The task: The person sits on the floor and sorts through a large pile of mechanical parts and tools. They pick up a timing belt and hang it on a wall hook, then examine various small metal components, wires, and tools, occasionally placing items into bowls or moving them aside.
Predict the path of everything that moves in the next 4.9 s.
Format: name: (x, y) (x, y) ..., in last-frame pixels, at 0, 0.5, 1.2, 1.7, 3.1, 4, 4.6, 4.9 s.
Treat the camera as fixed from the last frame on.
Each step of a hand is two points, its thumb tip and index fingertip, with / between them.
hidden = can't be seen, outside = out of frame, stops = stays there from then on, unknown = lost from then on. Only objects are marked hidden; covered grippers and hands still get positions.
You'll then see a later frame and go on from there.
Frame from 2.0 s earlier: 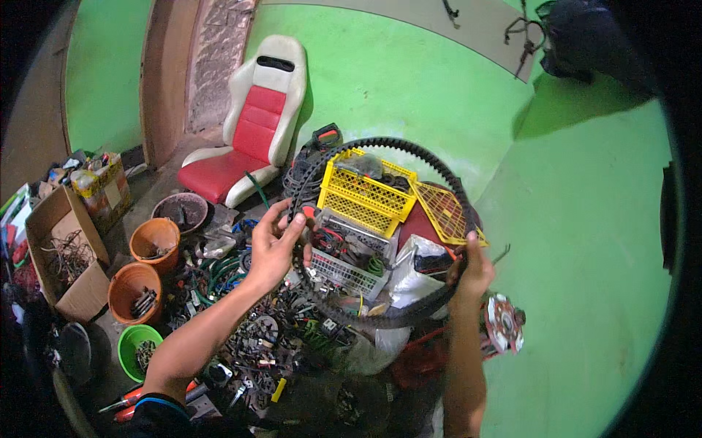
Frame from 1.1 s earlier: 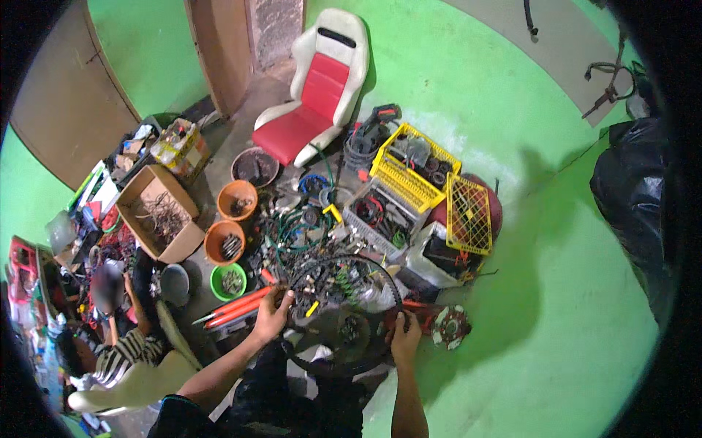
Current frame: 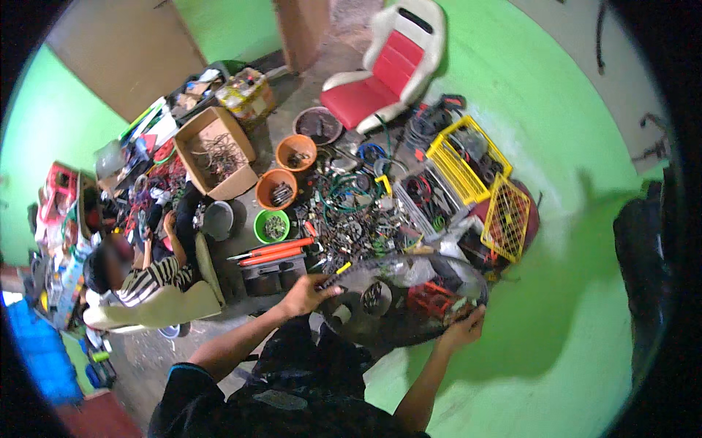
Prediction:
black toothed timing belt: (400, 300) (412, 291) (431, 287) (446, 287) (434, 228) (401, 203) (364, 177) (359, 134)
left hand: (337, 290)/(331, 281) (330, 293)/(329, 275) (340, 289)/(344, 274) (350, 292)/(355, 288) (360, 245)/(369, 242) (340, 246)/(340, 236) (323, 223)/(329, 213) (320, 182)/(327, 169)
right hand: (484, 306)/(469, 308) (489, 315)/(470, 319) (510, 319)/(489, 322) (526, 324)/(504, 324) (502, 302)/(497, 293) (467, 250)/(461, 245) (450, 193)/(435, 203) (458, 145)/(443, 156)

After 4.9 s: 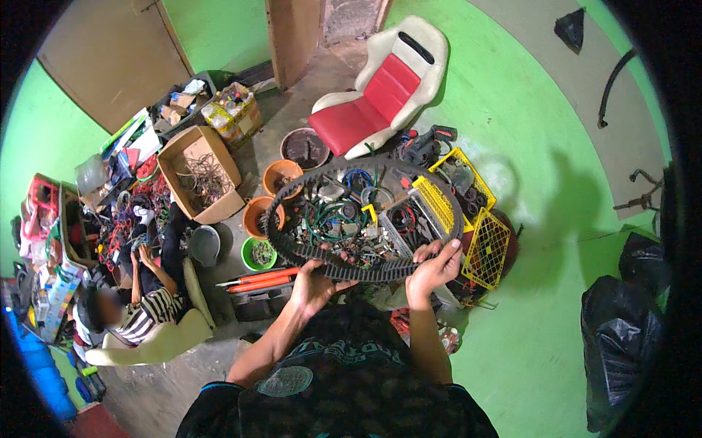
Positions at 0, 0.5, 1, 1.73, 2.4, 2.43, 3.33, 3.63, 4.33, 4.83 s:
black toothed timing belt: (364, 219) (395, 187) (408, 192) (423, 243) (425, 235) (426, 236) (386, 228) (370, 218) (454, 218) (423, 179)
left hand: (324, 261)/(330, 246) (345, 256)/(349, 233) (368, 253)/(369, 241) (370, 274)/(370, 264) (359, 273)/(366, 267) (359, 274)/(366, 267) (330, 217)/(336, 235) (342, 184)/(339, 196) (388, 172)/(395, 140) (360, 123)/(352, 112)
right hand: (457, 242)/(442, 249) (452, 228)/(454, 226) (388, 270)/(405, 249) (395, 285)/(402, 261) (451, 250)/(440, 252) (451, 249)/(440, 253) (415, 261)/(411, 260) (382, 267)/(388, 258) (460, 157)/(460, 161) (436, 153)/(444, 152)

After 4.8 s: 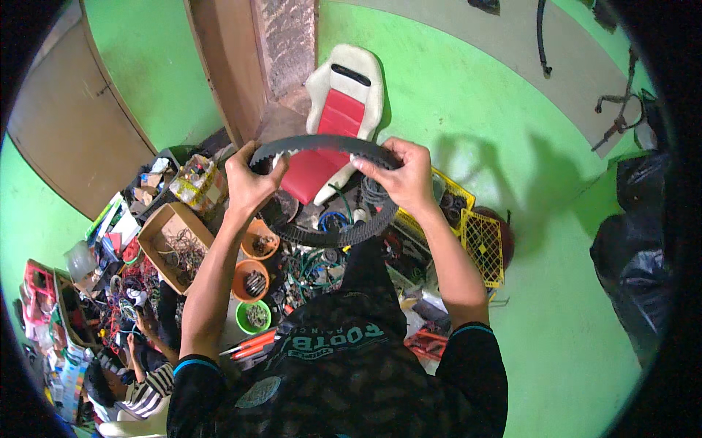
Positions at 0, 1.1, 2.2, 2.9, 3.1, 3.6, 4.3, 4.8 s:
black toothed timing belt: (326, 189) outside outside outside outside hidden hidden hidden
left hand: (281, 159)/(272, 151) outside outside (264, 132)/(262, 126) (202, 276)/(202, 274) (249, 365)/(250, 365) (248, 379)/(249, 382) (266, 427)/(266, 427)
right hand: (358, 162)/(370, 159) outside outside (461, 188)/(464, 186) (435, 293)/(439, 292) (459, 213)/(459, 205) (390, 333)/(390, 330) (364, 354)/(364, 352)

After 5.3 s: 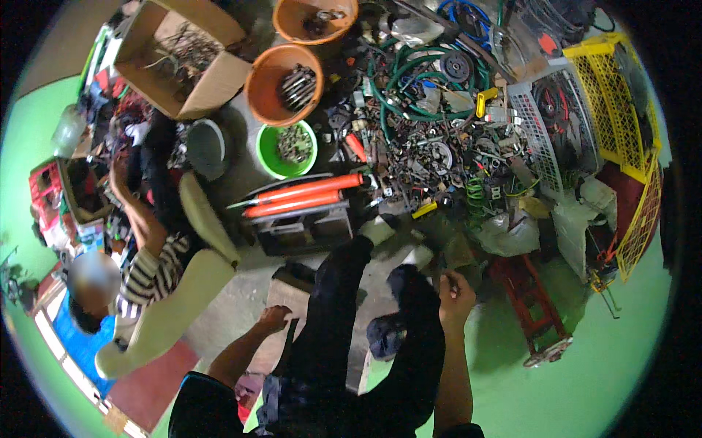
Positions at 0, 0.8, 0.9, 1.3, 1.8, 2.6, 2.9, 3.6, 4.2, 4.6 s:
round silver metal disc: (437, 159) (437, 159) (437, 159) (437, 159) (437, 159) (437, 159) (437, 159) (444, 154) (448, 155) (448, 170)
left hand: (284, 320)/(289, 311) (300, 281)/(301, 273) (305, 279)/(307, 271) (314, 265)/(317, 259) (324, 249)/(329, 244) (347, 158)/(348, 150) (413, 137)/(416, 130) (420, 141)/(428, 129) (427, 150)/(435, 147) (427, 170)/(430, 170)
right hand: (442, 279)/(443, 273) (454, 257)/(456, 252) (459, 250)/(461, 245) (465, 203)/(467, 195) (480, 219)/(482, 211) (482, 209)/(483, 203) (460, 166)/(462, 160) (456, 165)/(460, 163) (464, 168)/(473, 158) (469, 179)/(477, 163)

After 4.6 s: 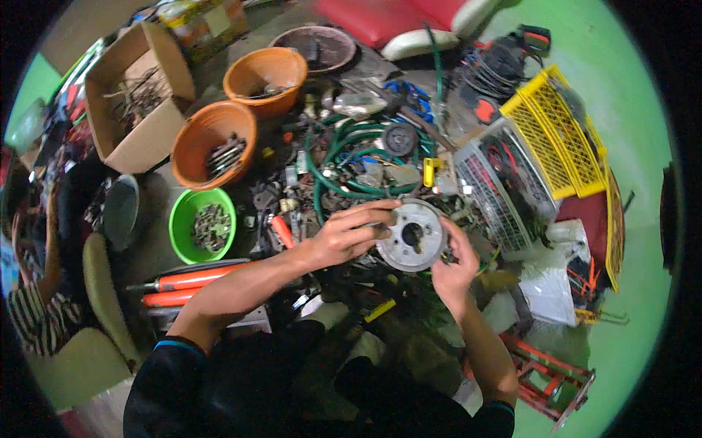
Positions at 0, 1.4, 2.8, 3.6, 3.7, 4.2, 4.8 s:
round silver metal disc: (411, 234) (487, 215) hidden hidden hidden hidden hidden
dark grey plastic tool tray: (225, 320) (225, 320) (225, 320) (228, 333) (228, 331) (223, 336) (215, 327)
orange shock absorber with chrome rod: (197, 278) (197, 278) (197, 278) (224, 274) (224, 273) (196, 269) (182, 259)
shorter orange shock absorber: (178, 297) (178, 297) (178, 297) (201, 294) (200, 292) (181, 294) (169, 284)
dark grey tube: (215, 304) (215, 304) (215, 304) (222, 305) (221, 303) (207, 309) (201, 293)
left hand: (383, 238)/(389, 233) (369, 224)/(373, 218) (262, 262)/(260, 255) (176, 337)/(168, 325) (175, 341)/(169, 329) (175, 360)/(171, 350) (185, 314)/(166, 268)
right hand: (437, 247)/(446, 221) (489, 222)/(481, 225) (390, 330)/(387, 316) (284, 314)/(286, 287) (283, 310)/(281, 284) (263, 292)/(258, 269) (248, 269)/(243, 249)

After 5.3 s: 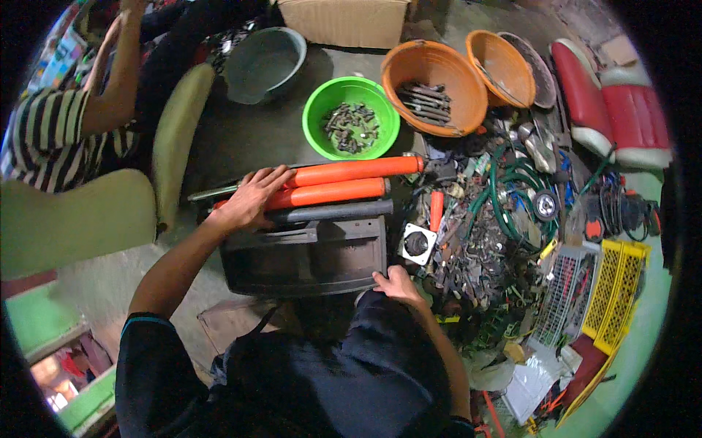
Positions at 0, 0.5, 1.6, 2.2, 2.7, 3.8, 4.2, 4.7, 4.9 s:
dark grey plastic tool tray: (307, 252) (290, 233) (325, 208) (317, 211) (289, 229) (290, 234) stops
orange shock absorber with chrome rod: (335, 172) (324, 151) (335, 138) (335, 143) (320, 152) (311, 155) stops
shorter orange shock absorber: (313, 195) (303, 173) (315, 158) (314, 162) (301, 174) (288, 177) stops
dark grey tube: (318, 212) (308, 187) (319, 173) (316, 177) (303, 190) (288, 192) stops
thin metal rod: hidden hidden hidden hidden hidden (407, 239) (381, 229) (285, 203) (276, 200)
left hand: (270, 224)/(291, 171) (257, 201)/(278, 149) (265, 188)/(286, 140) (260, 196)/(284, 144) (257, 194)/(269, 140) (334, 242)/(339, 234) (307, 228)/(311, 223) (225, 210)/(229, 205) (222, 210)/(224, 204)
right hand: (372, 276)/(386, 284) (354, 254)/(372, 266) (375, 276)/(381, 260) (407, 281)/(411, 274) (391, 215)/(393, 213) (459, 246)/(458, 238) (448, 240)/(443, 224) (357, 197)/(351, 196) (341, 191)/(341, 190)

